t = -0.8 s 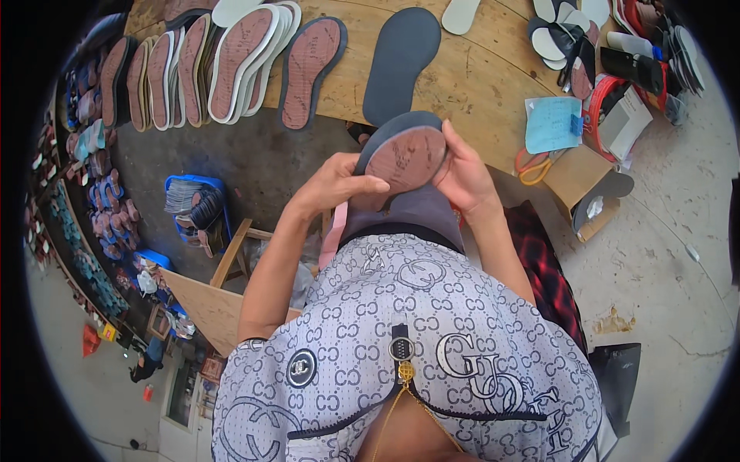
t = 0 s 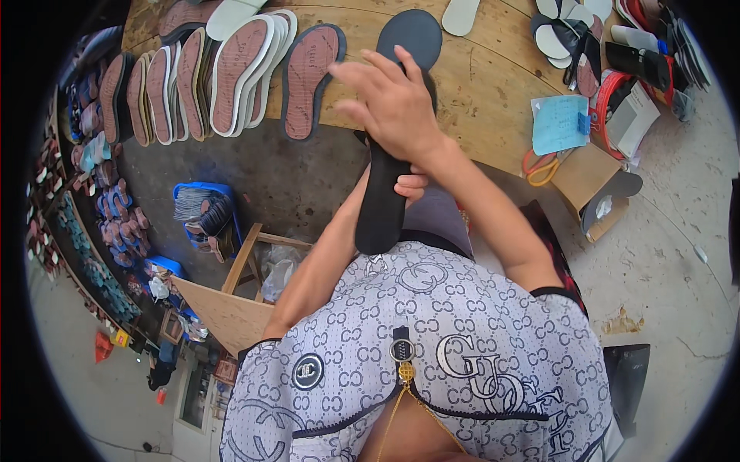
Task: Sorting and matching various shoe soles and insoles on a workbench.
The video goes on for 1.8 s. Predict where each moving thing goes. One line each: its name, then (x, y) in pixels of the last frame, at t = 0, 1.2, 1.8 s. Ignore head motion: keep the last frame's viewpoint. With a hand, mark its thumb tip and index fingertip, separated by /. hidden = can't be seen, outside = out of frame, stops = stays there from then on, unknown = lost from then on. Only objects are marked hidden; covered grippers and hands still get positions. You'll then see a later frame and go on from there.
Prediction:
dark shoe sole with pink insole: (390, 167) (323, 116) (316, 91)
left hand: (400, 139)/(408, 157) (326, 113)/(351, 117) (295, 84)/(288, 71)
right hand: (364, 82)/(374, 50) (341, 110)/(368, 64) (406, 115)/(411, 105)

